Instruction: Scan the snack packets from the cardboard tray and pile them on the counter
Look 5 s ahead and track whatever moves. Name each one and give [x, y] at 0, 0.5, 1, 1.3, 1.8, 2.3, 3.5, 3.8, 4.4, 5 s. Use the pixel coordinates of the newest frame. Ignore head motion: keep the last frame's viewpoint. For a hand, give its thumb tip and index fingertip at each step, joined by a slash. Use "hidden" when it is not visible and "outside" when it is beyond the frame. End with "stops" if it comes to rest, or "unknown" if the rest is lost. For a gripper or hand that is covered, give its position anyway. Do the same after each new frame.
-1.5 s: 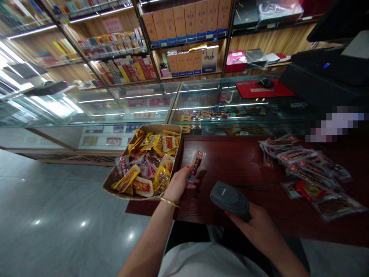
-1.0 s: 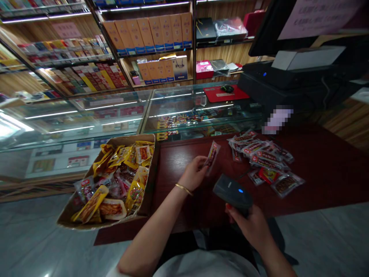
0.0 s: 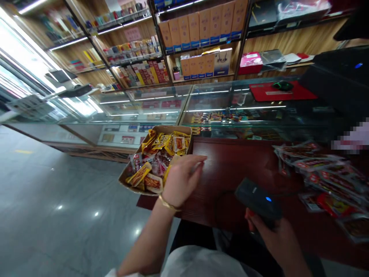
gray handheld barcode scanner: [259, 202] [251, 198] [256, 200] [256, 199] [247, 203] [238, 210] [297, 223] [268, 212] [248, 203] [253, 202]
clear and red snack stick packet: hidden hidden [151, 146] [196, 168] [200, 168] [202, 177] [315, 145] hidden hidden hidden
left hand: [201, 165]/[208, 161] [163, 166]/[173, 159] [154, 153]/[157, 151] [193, 162]/[195, 161] [199, 164]/[202, 162] [202, 164]/[208, 180] [315, 150]/[311, 146] [247, 160]/[250, 152] [148, 174]/[157, 165] [148, 154]/[147, 154]
right hand: [249, 211]/[249, 220] [240, 209]/[241, 216] [246, 209]/[245, 217] [246, 210]/[243, 215] [242, 213]/[238, 213] [236, 221]/[229, 211] [281, 228]/[277, 229] [256, 221]/[256, 226] [238, 216]/[240, 221] [243, 215]/[244, 219]

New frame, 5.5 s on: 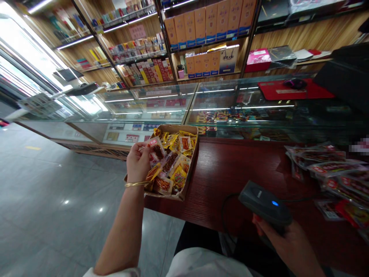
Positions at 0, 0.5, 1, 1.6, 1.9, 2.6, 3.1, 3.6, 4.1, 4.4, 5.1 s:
gray handheld barcode scanner: [265, 205] [266, 205] [271, 202] [272, 201] [275, 203] [364, 245] [362, 241] [270, 200] [273, 201] [263, 200] [255, 204]
clear and red snack stick packet: [156, 149] [178, 164] [210, 172] [211, 174] [214, 174] outside [358, 192] hidden hidden hidden hidden
clear dark snack stick packet: [170, 162] [170, 162] [170, 162] [170, 162] [170, 162] [170, 162] [170, 162] [172, 158] [167, 155] [183, 171] [207, 185]
left hand: [151, 147]/[148, 148] [171, 158]/[173, 155] [212, 176]/[209, 165] [214, 179]/[211, 170] [214, 177]/[212, 167] [354, 197]/[363, 192] [329, 202]/[357, 203] [173, 165]/[176, 160] [166, 160]/[163, 157] [183, 167]/[189, 159] [216, 192]/[213, 182]
right hand: [255, 218]/[255, 223] [255, 217]/[256, 223] [259, 214]/[261, 224] [261, 209]/[260, 220] [263, 211]/[261, 221] [333, 243]/[316, 249] [332, 239]/[317, 247] [258, 211]/[256, 219] [262, 210]/[258, 220] [254, 210]/[253, 219] [250, 217]/[245, 216]

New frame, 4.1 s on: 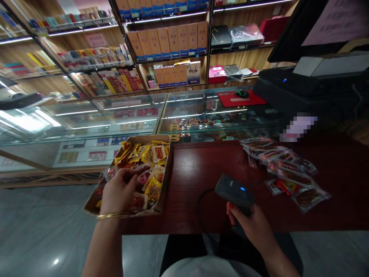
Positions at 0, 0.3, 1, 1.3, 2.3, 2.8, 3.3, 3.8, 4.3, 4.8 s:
gray handheld barcode scanner: [235, 192] [228, 194] [222, 200] [224, 201] [232, 201] [270, 206] [245, 198] [230, 196] [232, 197] [235, 195]
clear dark snack stick packet: [138, 170] [154, 185] [182, 193] [185, 192] [194, 188] [268, 144] hidden hidden hidden hidden
clear and red snack stick packet: [110, 174] [110, 174] [110, 174] [110, 174] [110, 174] [110, 174] [110, 174] [110, 181] [130, 184] [186, 182]
left hand: [136, 177]/[133, 174] [150, 181]/[158, 171] [190, 198]/[187, 188] unknown
right hand: [227, 203]/[227, 213] [222, 205]/[223, 214] [219, 213]/[216, 213] [222, 214]/[216, 210] [230, 214]/[227, 215] [258, 217]/[256, 223] [235, 212]/[237, 216] [222, 211]/[224, 218] [223, 211]/[226, 220] [228, 207]/[231, 217]

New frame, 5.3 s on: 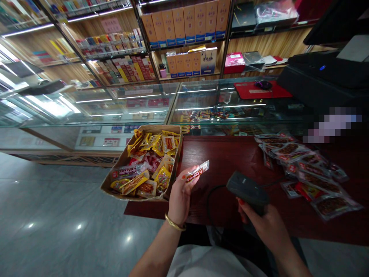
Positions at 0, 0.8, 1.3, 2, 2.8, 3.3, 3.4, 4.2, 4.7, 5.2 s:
gray handheld barcode scanner: [248, 192] [272, 198] [274, 199] [242, 190] [245, 192] [244, 195] [245, 195] [246, 193] [256, 195] [273, 202]
clear and red snack stick packet: [197, 172] [244, 149] [252, 143] [250, 146] stops
clear and red snack stick packet: [128, 171] [128, 171] [128, 171] [132, 170] [189, 181] [197, 177] [198, 177] [195, 172] [223, 153] hidden
left hand: [185, 175]/[194, 169] [245, 152]/[243, 145] [269, 145]/[262, 136] [127, 174]/[129, 167] [185, 190]/[192, 175] [190, 181]/[194, 174] [189, 179]/[193, 173] [186, 176]/[191, 170] [221, 156]/[220, 153] unknown
right hand: [238, 202]/[240, 212] [262, 205]/[260, 216] [265, 208]/[262, 218] [233, 203]/[233, 209] [235, 203]/[236, 211] [237, 206]/[237, 213] [237, 205]/[238, 213] [238, 205]/[238, 211] [247, 205]/[246, 213] [261, 213]/[256, 217]

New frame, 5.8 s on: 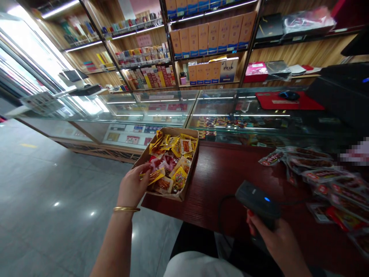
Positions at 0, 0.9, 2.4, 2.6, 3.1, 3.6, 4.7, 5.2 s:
gray handheld barcode scanner: [258, 202] [260, 201] [265, 202] [266, 202] [299, 214] [301, 215] [266, 203] [266, 202]
clear and red snack stick packet: hidden [168, 161] [205, 182] [207, 182] [263, 158] [281, 154] hidden hidden
left hand: [151, 170]/[153, 166] [158, 158]/[158, 159] [198, 193]/[204, 177] [200, 192]/[207, 178] [269, 160]/[268, 157] [284, 159]/[288, 151] [161, 164]/[160, 164] [174, 171]/[166, 169]
right hand: [249, 212]/[248, 220] [250, 211]/[251, 221] [254, 212]/[254, 223] [255, 212]/[254, 223] [285, 220]/[279, 230] [284, 221]/[278, 231] [254, 212]/[253, 218] [255, 212]/[252, 218]

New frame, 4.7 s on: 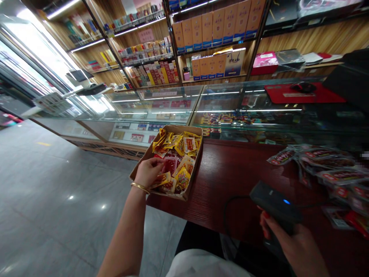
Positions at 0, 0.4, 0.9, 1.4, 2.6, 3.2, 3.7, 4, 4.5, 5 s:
gray handheld barcode scanner: [276, 205] [276, 204] [279, 204] [271, 206] [256, 215] [298, 223] [311, 227] [273, 208] [275, 210] [277, 209]
red and yellow snack packet: hidden hidden [175, 162] [214, 170] [217, 182] [270, 152] hidden hidden hidden hidden
left hand: [164, 163]/[163, 162] [177, 170]/[169, 167] [171, 161]/[175, 160] [204, 174]/[209, 171] [211, 176]/[215, 179] [262, 153]/[266, 152] [278, 157]/[277, 152] [171, 166]/[174, 162] [167, 163]/[156, 161] [152, 157]/[153, 156]
right hand: [262, 215]/[261, 220] [263, 215]/[260, 220] [264, 214]/[262, 219] [261, 218]/[263, 229] [253, 226]/[246, 215] [289, 233]/[285, 239] [296, 237]/[292, 242] [263, 223]/[264, 230] [263, 223]/[262, 228] [265, 223]/[265, 230]

